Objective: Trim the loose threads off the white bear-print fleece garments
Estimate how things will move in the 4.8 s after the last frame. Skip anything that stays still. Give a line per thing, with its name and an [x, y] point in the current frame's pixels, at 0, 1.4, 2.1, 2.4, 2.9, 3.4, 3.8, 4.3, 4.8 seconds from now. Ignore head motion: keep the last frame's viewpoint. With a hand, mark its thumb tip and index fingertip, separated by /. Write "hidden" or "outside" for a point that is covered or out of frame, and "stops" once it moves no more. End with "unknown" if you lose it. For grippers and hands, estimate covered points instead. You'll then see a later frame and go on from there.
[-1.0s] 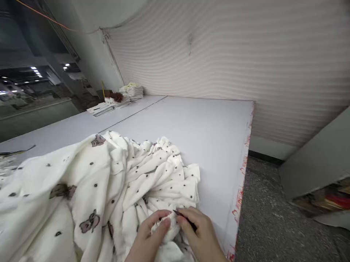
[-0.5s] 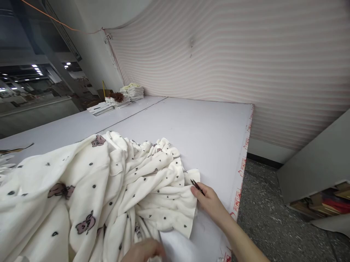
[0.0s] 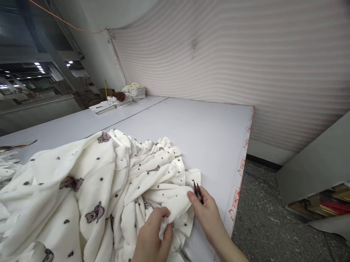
black thread snips: hidden [176, 216] [180, 224] [191, 214] [196, 209] [195, 216] [190, 218] [183, 217] [190, 216]
white bear-print fleece garments: [136, 202] [129, 207] [129, 205] [130, 203] [132, 201] stops
left hand: [167, 221]/[172, 216] [165, 221]/[167, 225] [163, 226]/[164, 228] [148, 228]/[140, 242] [165, 257]/[171, 249] [179, 220]/[180, 220] [178, 213]/[182, 212] [175, 211]/[179, 219] [175, 213]/[175, 214]

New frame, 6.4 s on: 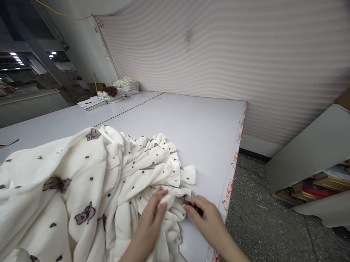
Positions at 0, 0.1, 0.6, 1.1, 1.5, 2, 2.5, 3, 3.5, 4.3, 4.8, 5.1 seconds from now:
black thread snips: [195, 207] [201, 201] [197, 187] [202, 192] [188, 217] [183, 198] [180, 205] [183, 208] [187, 194] [185, 197] [189, 198] [192, 210]
white bear-print fleece garments: [126, 198] [126, 197] [126, 195] [128, 196] [130, 198] [128, 198] [128, 197] [129, 197] [129, 190] [130, 192] stops
left hand: [165, 203]/[167, 206] [158, 196]/[160, 200] [166, 249]/[165, 244] [165, 216]/[166, 207] [160, 219]/[165, 222] [170, 209]/[170, 211] [173, 210]/[172, 213] [173, 208]/[174, 214] [166, 193]/[166, 184] [171, 211]/[168, 192] [161, 216]/[167, 220] [162, 217]/[170, 217]
right hand: [189, 205]/[186, 205] [193, 201]/[190, 198] [191, 186]/[193, 193] [194, 190]/[195, 195] [182, 218]/[176, 212] [180, 199]/[179, 201] [175, 202]/[174, 208] [177, 206]/[173, 206] [182, 190]/[177, 192] [177, 195]/[174, 202] [182, 197]/[178, 197] [185, 212]/[180, 205]

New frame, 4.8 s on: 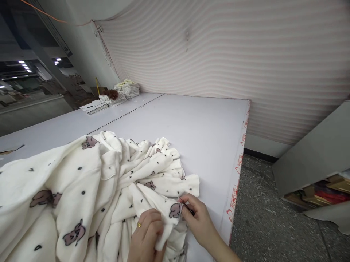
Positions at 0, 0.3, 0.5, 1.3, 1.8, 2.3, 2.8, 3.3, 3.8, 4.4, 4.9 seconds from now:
black thread snips: [189, 208] [192, 223] [187, 226] [189, 222] [178, 221] [181, 210] [182, 216] [194, 186] [200, 193] [199, 215] [195, 218]
left hand: [159, 229]/[164, 235] [159, 230]/[168, 231] [160, 231]/[170, 233] [162, 231]/[167, 235] [161, 210]/[158, 213] [166, 212]/[165, 212] [169, 212]/[170, 213] [168, 237]/[172, 237] [174, 216]/[179, 213] [172, 216]/[177, 212] [175, 216]/[179, 214]
right hand: [181, 206]/[177, 207] [184, 226]/[178, 217] [183, 232]/[177, 223] [183, 225]/[178, 223] [176, 219]/[167, 205] [173, 209]/[172, 212] [172, 215]/[168, 211] [197, 184]/[194, 186] [192, 190]/[191, 202] [192, 214]/[186, 210] [189, 217]/[182, 214]

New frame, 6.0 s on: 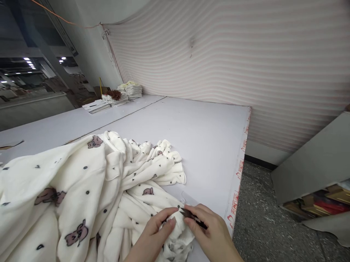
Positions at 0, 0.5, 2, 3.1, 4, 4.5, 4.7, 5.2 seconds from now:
black thread snips: [192, 217] [188, 219] [157, 160] [214, 235] [196, 251] outside [186, 256] [185, 260]
white bear-print fleece garments: [127, 204] [127, 204] [119, 190] [114, 249] outside outside stops
left hand: [173, 218]/[177, 210] [177, 222]/[177, 222] unknown
right hand: [186, 217]/[180, 208] [182, 218]/[177, 219] [155, 165]/[154, 161] [203, 229]/[192, 220] [192, 257]/[188, 245] outside [180, 259]/[177, 261] [175, 259]/outside

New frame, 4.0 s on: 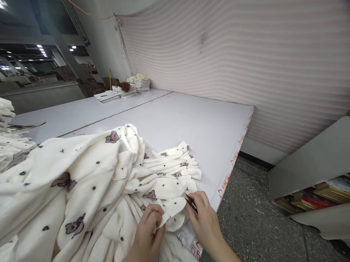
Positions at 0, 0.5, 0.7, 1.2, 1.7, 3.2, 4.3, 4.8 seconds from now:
black thread snips: [191, 203] [185, 216] [183, 204] [182, 206] [183, 215] [202, 203] [194, 198] [188, 202]
white bear-print fleece garments: [131, 201] [130, 200] [129, 199] [129, 199] [129, 198] [130, 188] stops
left hand: [160, 222]/[159, 231] [161, 220]/[160, 228] [167, 209]/[165, 211] [170, 209]/[171, 207] [172, 207]/[173, 207] [170, 202]/[171, 207] [180, 197]/[178, 198] [180, 201]/[181, 197]
right hand: [188, 206]/[185, 200] [176, 220]/[173, 214] [179, 205]/[177, 207] [176, 204]/[173, 209] [178, 213]/[173, 207] [195, 203]/[190, 195] [189, 196]/[188, 196] [184, 199]/[180, 199]

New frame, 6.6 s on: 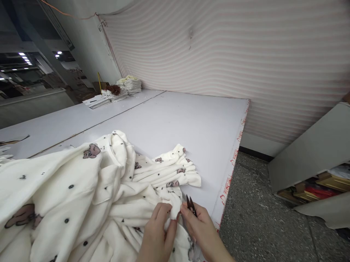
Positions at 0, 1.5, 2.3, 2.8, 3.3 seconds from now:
black thread snips: [191, 206] [185, 217] [184, 210] stops
left hand: [171, 216]/[175, 213] [162, 222]/[172, 213] [168, 211]/[171, 212] [171, 212]/[171, 208] [174, 207]/[175, 207]
right hand: [182, 203]/[181, 214] [183, 219]/[177, 217] [175, 209]/[175, 206] [175, 204]/[173, 212] [176, 212]/[172, 207]

